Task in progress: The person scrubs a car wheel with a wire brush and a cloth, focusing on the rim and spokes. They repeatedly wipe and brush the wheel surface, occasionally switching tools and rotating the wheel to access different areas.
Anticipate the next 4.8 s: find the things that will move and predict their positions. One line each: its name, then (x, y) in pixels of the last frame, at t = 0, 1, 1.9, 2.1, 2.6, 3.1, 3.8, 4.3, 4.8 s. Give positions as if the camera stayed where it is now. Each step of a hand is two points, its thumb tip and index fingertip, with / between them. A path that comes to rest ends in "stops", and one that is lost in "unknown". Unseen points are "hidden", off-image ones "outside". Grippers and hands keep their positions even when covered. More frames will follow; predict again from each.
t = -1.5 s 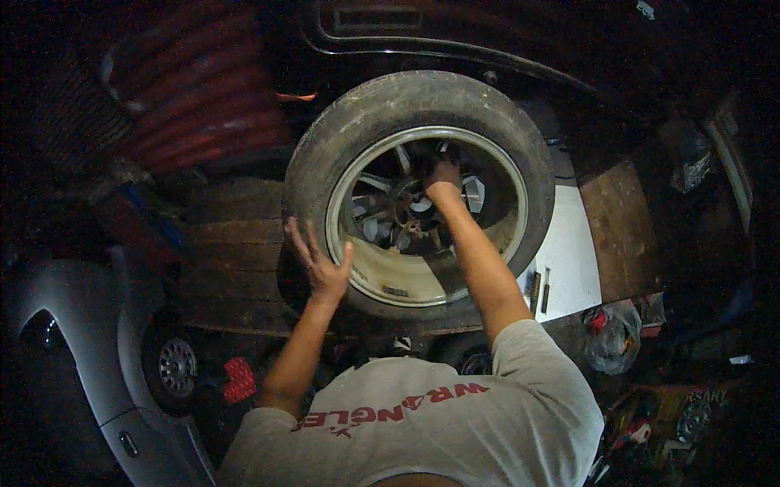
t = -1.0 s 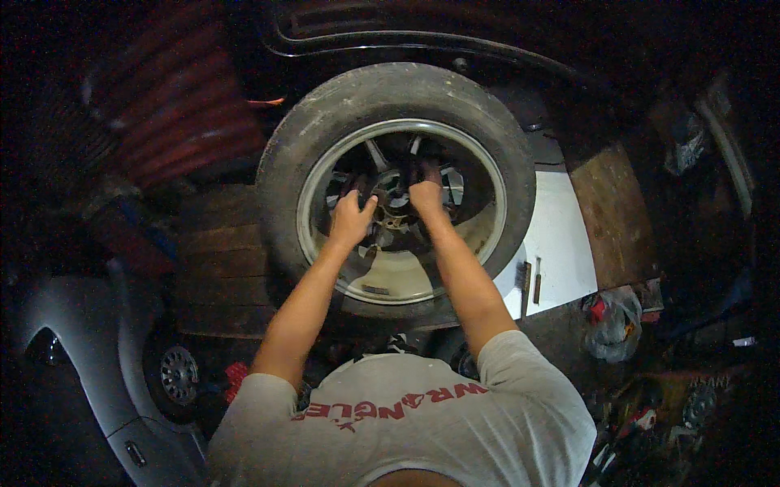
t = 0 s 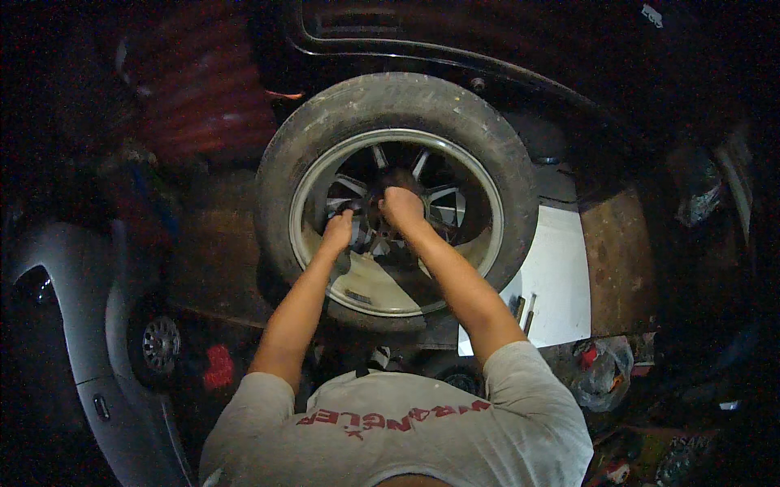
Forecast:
car wheel with tire: (396, 207) (398, 208) (380, 206) (372, 205) (376, 205) (384, 206) (391, 207) stops
dark cloth rag: (394, 185) (412, 232) (375, 242) (402, 221) (384, 229) (404, 225) (387, 225) (396, 205) (388, 210)
left hand: (350, 211)/(348, 221) (336, 207)/(342, 211) (300, 251)/(308, 234) (295, 248)/(301, 234) (292, 253)/(302, 240) (291, 256)/(301, 244) (299, 256)/(307, 242) (320, 249)/(329, 236) (324, 248)/(332, 234)
right hand: (382, 201)/(386, 199) (414, 224)/(435, 231) (392, 227)/(382, 231) (388, 216)/(407, 216) (382, 249)/(374, 235) (402, 251)/(392, 221) (383, 246)/(377, 228) (388, 224)/(392, 204) (389, 219)/(393, 203)

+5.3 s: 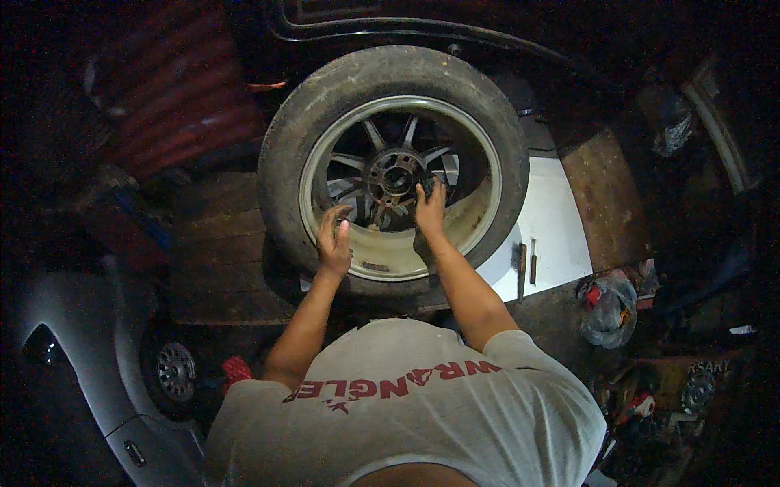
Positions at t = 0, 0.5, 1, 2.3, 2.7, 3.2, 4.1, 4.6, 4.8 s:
dark cloth rag: (428, 187) (409, 182) (430, 196) (388, 248) (468, 179) (432, 233) (458, 223) (432, 217) (430, 199)
left hand: (345, 221)/(347, 207) (341, 226)/(344, 212) (349, 226)/(352, 213) (333, 238)/(337, 225) (329, 234)/(333, 221) (342, 237)/(347, 224) (333, 229)/(333, 216) (353, 192)/(350, 188) (347, 175)/(345, 184)
right hand: (418, 185)/(435, 177) (403, 187)/(418, 176) (430, 192)/(437, 183) (397, 254)/(398, 246) (459, 202)/(460, 191) (439, 238)/(437, 233) (458, 224)/(460, 216) (445, 198)/(437, 201) (444, 184)/(429, 184)

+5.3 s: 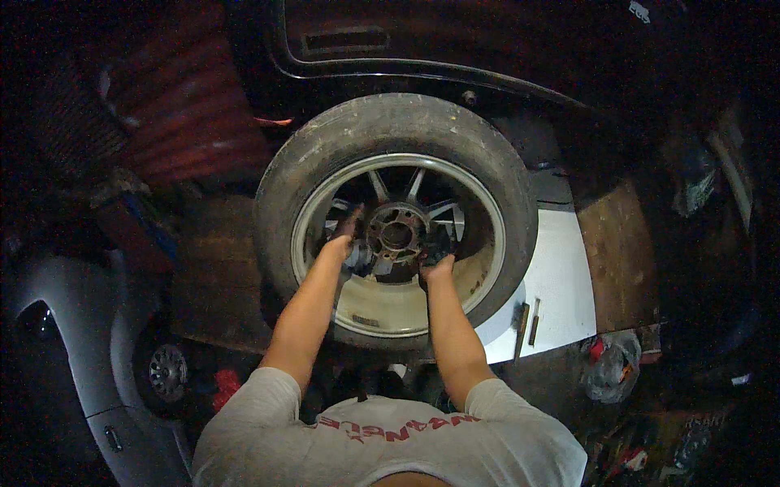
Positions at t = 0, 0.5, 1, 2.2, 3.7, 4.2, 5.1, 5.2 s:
car wheel with tire: (396, 225) (401, 230) (417, 224) (414, 206) stops
dark cloth rag: (435, 246) (440, 248) (463, 237) (457, 217) (452, 254) (411, 264) (362, 245) (363, 243)
left hand: (363, 205)/(360, 214) (356, 210)/(362, 214) (379, 200)/(380, 209) (372, 208)/(380, 209) (308, 253)/(312, 239) (328, 254)/(339, 238) (321, 262)/(332, 249) (319, 262)/(331, 250)
right hand: (448, 236)/(440, 225) (447, 237)/(439, 226) (471, 223)/(459, 216) (463, 204)/(457, 207) (456, 245)/(456, 242) (404, 278)/(405, 265) (356, 250)/(359, 241) (352, 250)/(357, 241)

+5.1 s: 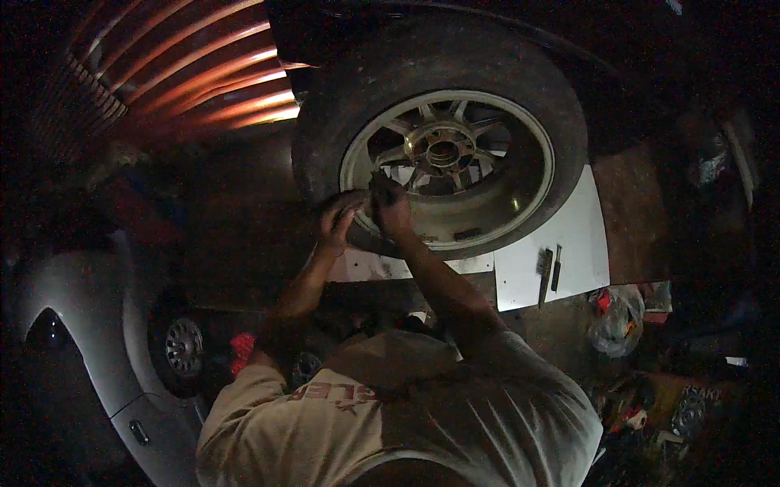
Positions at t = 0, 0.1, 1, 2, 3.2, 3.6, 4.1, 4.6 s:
dark cloth rag: (383, 189) (384, 187) (429, 209) (385, 193) (466, 200) (469, 217) (457, 211) (518, 182)
left hand: (350, 209)/(360, 194) (348, 209)/(358, 195) (349, 203)/(355, 192) (335, 199)/(330, 190) (375, 205)/(371, 190) (415, 211)/(414, 199) (409, 211)/(408, 201) (416, 212)/(414, 204)
right hand: (378, 194)/(380, 185) (373, 195)/(377, 185) (426, 219)/(421, 204) (390, 209)/(389, 197) (458, 219)/(462, 215) (464, 236)/(466, 227) (457, 223)/(464, 202) (506, 202)/(507, 187)

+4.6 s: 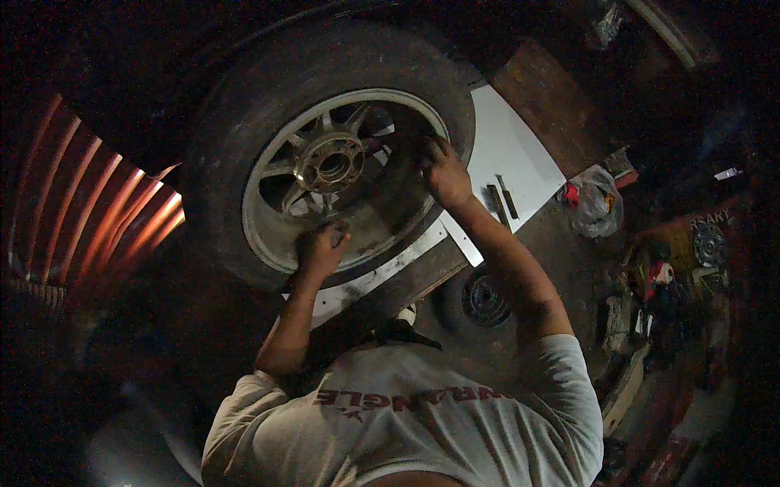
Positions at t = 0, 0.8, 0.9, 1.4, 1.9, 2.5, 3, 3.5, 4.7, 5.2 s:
car wheel with tire: (330, 159) (336, 159) (333, 160) (332, 163) (329, 164) (334, 160) (333, 160) (346, 156) stops
dark cloth rag: (428, 150) (440, 174) (430, 204) (444, 164) (447, 185) (388, 180) (385, 168) (413, 189) (494, 232) (517, 237)
left hand: (348, 233)/(343, 226) (365, 223)/(348, 206) (367, 222)/(350, 205) (382, 198)/(372, 186) (369, 203)/(356, 191) (280, 179)/(280, 174) (281, 172)/(291, 170) (305, 162)/(313, 160) (445, 216)/(443, 203) (473, 219)/(473, 212)
right hand: (427, 175)/(420, 160) (440, 190)/(438, 172) (426, 216)/(422, 199) (435, 179)/(443, 159) (434, 197)/(444, 174) (389, 168)/(386, 163) (391, 150)/(381, 151) (412, 186)/(413, 174) (500, 229)/(498, 214) (526, 235)/(519, 222)

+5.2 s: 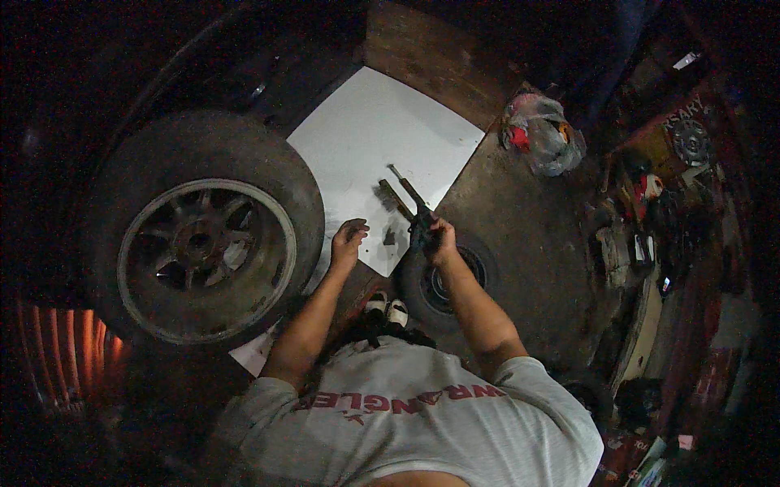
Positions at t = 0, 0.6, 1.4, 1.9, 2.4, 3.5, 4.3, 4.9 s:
dark cloth rag: (423, 229) (425, 205) (408, 182) stops
wooden-handled wire brush: (394, 198) (394, 198) (394, 198) (394, 198) (398, 206) (396, 223) (412, 207) (350, 210)
left hand: (363, 231)/(363, 222) (378, 199)/(378, 196) (382, 195)/(375, 189) (389, 197)/(382, 190) (392, 197)/(384, 195) (379, 209)/(377, 208) (352, 216)/(353, 208) (268, 249)/(265, 243)
right hand: (431, 224)/(421, 211) (435, 206)/(435, 199) (413, 171)/(414, 171) (420, 190)/(432, 180) (407, 215)/(425, 205) (409, 242)/(417, 241) (419, 224)/(419, 225) (368, 226)/(365, 218)

